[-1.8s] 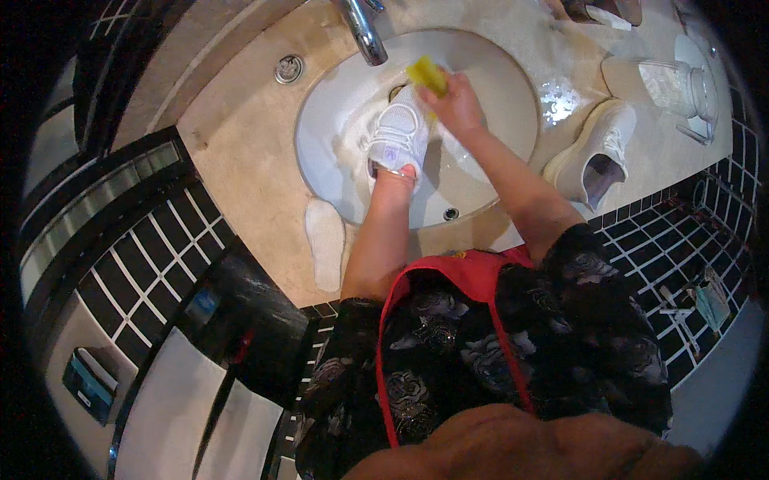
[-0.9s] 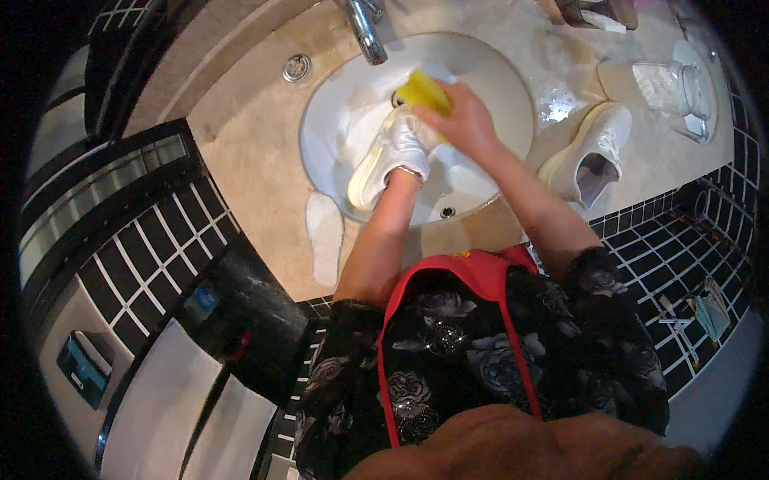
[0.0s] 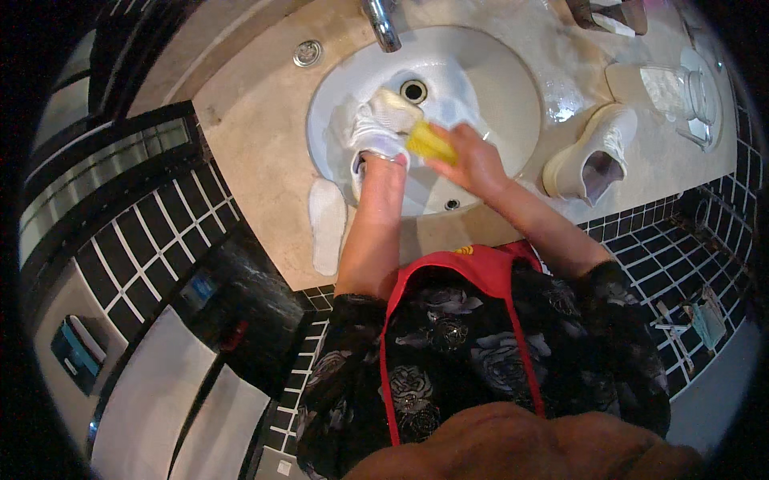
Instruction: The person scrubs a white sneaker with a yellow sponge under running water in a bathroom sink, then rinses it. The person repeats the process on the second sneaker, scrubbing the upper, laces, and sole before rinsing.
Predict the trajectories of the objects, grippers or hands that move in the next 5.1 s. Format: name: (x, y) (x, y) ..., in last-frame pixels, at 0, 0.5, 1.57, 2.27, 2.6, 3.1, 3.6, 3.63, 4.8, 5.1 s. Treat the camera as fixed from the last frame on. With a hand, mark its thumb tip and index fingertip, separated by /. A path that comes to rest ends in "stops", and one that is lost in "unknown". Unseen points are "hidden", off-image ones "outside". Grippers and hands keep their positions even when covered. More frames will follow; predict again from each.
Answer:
white lace-up sneaker: (382, 132) (385, 134) (389, 119) (396, 110) (385, 133) (398, 120) (388, 115) (388, 116) (386, 131) (391, 137)
yellow scrub brush: (433, 144) (437, 111) (443, 41) (449, 71) (394, 110) (432, 70) (425, 113) (425, 111) (429, 66) (421, 80)
left hand: (395, 96)/(400, 94) (387, 95)/(406, 82) (412, 93)/(406, 85) (424, 83)/(420, 73) (421, 92)/(417, 83) (404, 94)/(415, 89) (409, 88)/(414, 81) (403, 86)/(412, 79) (410, 117)/(402, 103) (417, 125)/(405, 107)
right hand: (433, 146)/(439, 107) (420, 118)/(427, 74) (460, 22)/(435, 27) (442, 65)/(446, 65) (393, 111)/(410, 86) (414, 91)/(433, 75) (417, 97)/(432, 87) (415, 99)/(431, 89) (419, 77)/(426, 71) (416, 91)/(418, 79)

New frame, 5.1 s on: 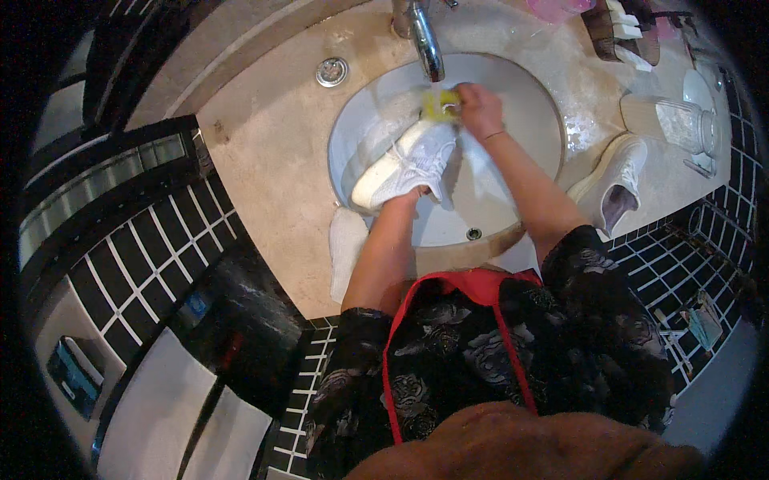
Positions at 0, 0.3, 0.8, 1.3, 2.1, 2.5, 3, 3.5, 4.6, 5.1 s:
white lace-up sneaker: (408, 162) (402, 178) (410, 159) (404, 160) (401, 152) (407, 149) (405, 148) (406, 173) (409, 155) (398, 160)
yellow scrub brush: (441, 104) (401, 148) (444, 103) (428, 120) (422, 129) (437, 116) (436, 103) (416, 140) (450, 102) (399, 138)
left hand: (436, 151)/(422, 131) (442, 147)/(429, 126) (439, 140)/(430, 122) (441, 132)/(432, 115) (413, 125)/(426, 115) (404, 126)/(423, 115) (423, 126)/(431, 112) (413, 135)/(423, 122) (424, 137)/(427, 121) (427, 128)/(426, 106)
right hand: (435, 116)/(437, 103) (423, 123)/(420, 117) (435, 111)/(433, 105) (439, 118)/(440, 108) (428, 124)/(423, 119) (440, 115)/(439, 110) (443, 105)/(439, 95) (437, 119)/(435, 109) (447, 109)/(448, 103) (425, 119)/(420, 109)

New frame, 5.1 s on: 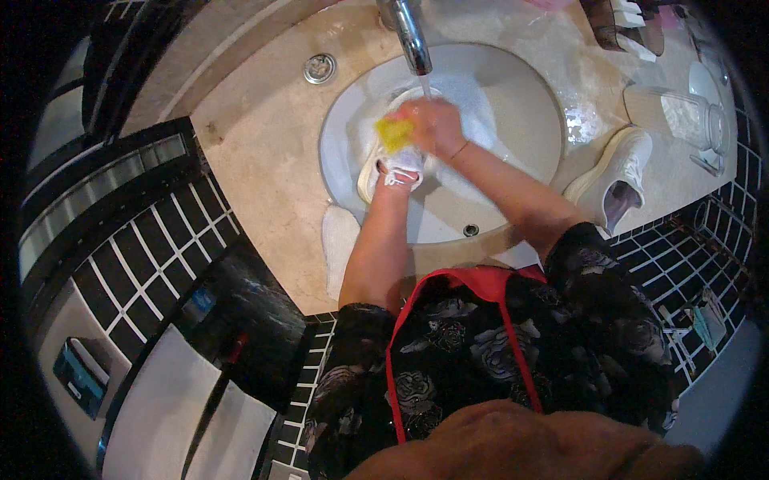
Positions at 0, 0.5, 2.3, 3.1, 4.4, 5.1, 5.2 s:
white lace-up sneaker: (394, 155) (401, 155) (407, 146) (398, 156) (419, 138) (415, 130) (414, 142)
yellow scrub brush: (394, 132) (399, 127) (449, 135) (438, 99) (445, 88) (419, 138) (438, 96)
left hand: (423, 121)/(422, 99) (437, 123)/(433, 100) (433, 127)/(438, 107) (417, 129)/(418, 113) (431, 114)/(440, 98) (405, 124)/(419, 117) (416, 124)/(427, 108)
right hand: (420, 112)/(415, 102) (413, 108)/(408, 101) (448, 95)/(456, 100) (424, 97)/(447, 94) (431, 105)/(448, 89) (413, 144)/(424, 113) (423, 116)/(439, 97)

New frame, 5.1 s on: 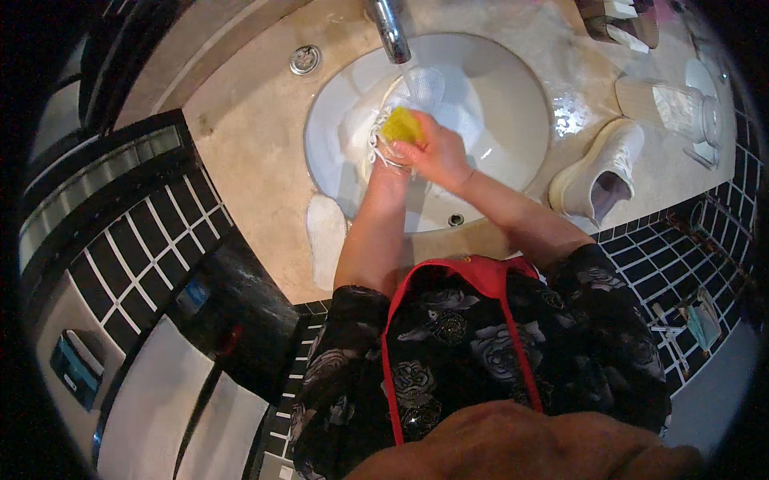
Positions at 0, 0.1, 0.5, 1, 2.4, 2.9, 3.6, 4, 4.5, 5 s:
yellow scrub brush: (402, 127) (422, 85) (410, 118) (431, 81) (474, 117) (474, 117) (474, 117) (463, 109) (463, 107) (457, 90)
left hand: (391, 114)/(406, 108) (403, 115)/(415, 99) (394, 120)/(414, 111) (427, 110)/(431, 99) (410, 116)/(423, 106) (415, 109)/(426, 99) (406, 104)/(419, 90) (415, 101)/(418, 79) (414, 92)/(424, 82) (428, 113)/(432, 113)
right hand: (398, 134)/(410, 103) (409, 106)/(426, 88) (404, 130)/(412, 101) (420, 99)/(438, 84) (419, 151)/(414, 144) (413, 142)/(410, 129) (431, 146)/(431, 142) (451, 108)/(454, 93) (461, 114)/(470, 103) (451, 90)/(464, 90)

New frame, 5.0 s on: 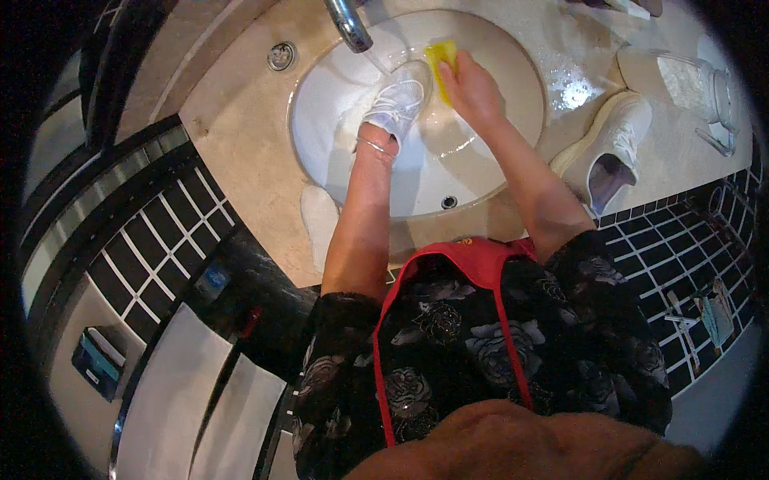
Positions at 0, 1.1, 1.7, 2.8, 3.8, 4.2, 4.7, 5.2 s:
white lace-up sneaker: (398, 106) (400, 114) (402, 106) (401, 104) (386, 107) (399, 112) (415, 110) (394, 119)
yellow scrub brush: (445, 68) (425, 69) (415, 106) (433, 72) (435, 125) (436, 120) (426, 73) (385, 61)
left hand: (420, 93)/(426, 92) (396, 94)/(405, 86) (393, 88)/(411, 78) (399, 79)/(409, 66) (372, 94)/(382, 84) (393, 94)/(409, 89) (419, 108)/(421, 93) (379, 101)/(393, 89)
right hand: (439, 69)/(455, 68) (408, 76)/(435, 67) (405, 105)/(427, 99) (424, 78)/(441, 82) (419, 108)/(443, 104) (416, 90)/(441, 80) (410, 75)/(429, 56) (380, 79)/(404, 61)

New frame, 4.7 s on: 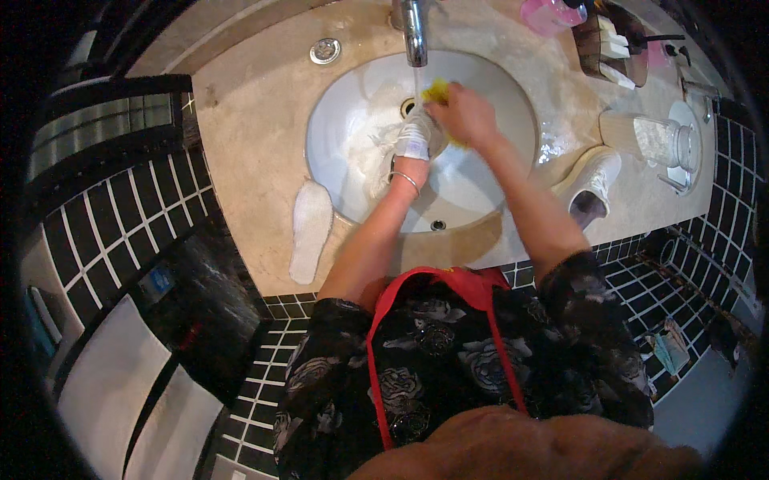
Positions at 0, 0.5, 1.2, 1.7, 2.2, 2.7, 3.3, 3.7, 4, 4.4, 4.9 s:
white lace-up sneaker: (417, 138) (399, 142) (401, 138) (406, 143) (413, 142) (408, 143) (411, 126) (409, 135) (427, 137) (416, 138) (415, 144)
yellow scrub brush: (442, 106) (414, 85) (420, 155) (425, 120) (434, 100) (433, 109) (428, 157) (435, 139) (473, 109) (448, 133) (452, 155)
left hand: (422, 137)/(426, 125) (391, 122)/(404, 114) (399, 125)/(417, 118) (398, 122)/(417, 113) (402, 122)/(418, 113) (403, 118)/(416, 107) (402, 124)/(420, 119) (405, 122)/(420, 113) (432, 129)/(440, 128) (404, 140)/(398, 135) (412, 120)/(398, 117)
right hand: (426, 104)/(444, 93) (400, 101)/(423, 91) (409, 138)/(430, 136) (415, 120)/(433, 115) (423, 113)/(445, 112) (416, 123)/(438, 118) (415, 133)/(431, 129) (422, 122)/(438, 121) (453, 109)/(469, 106) (431, 129)/(454, 124) (438, 149)/(457, 148)

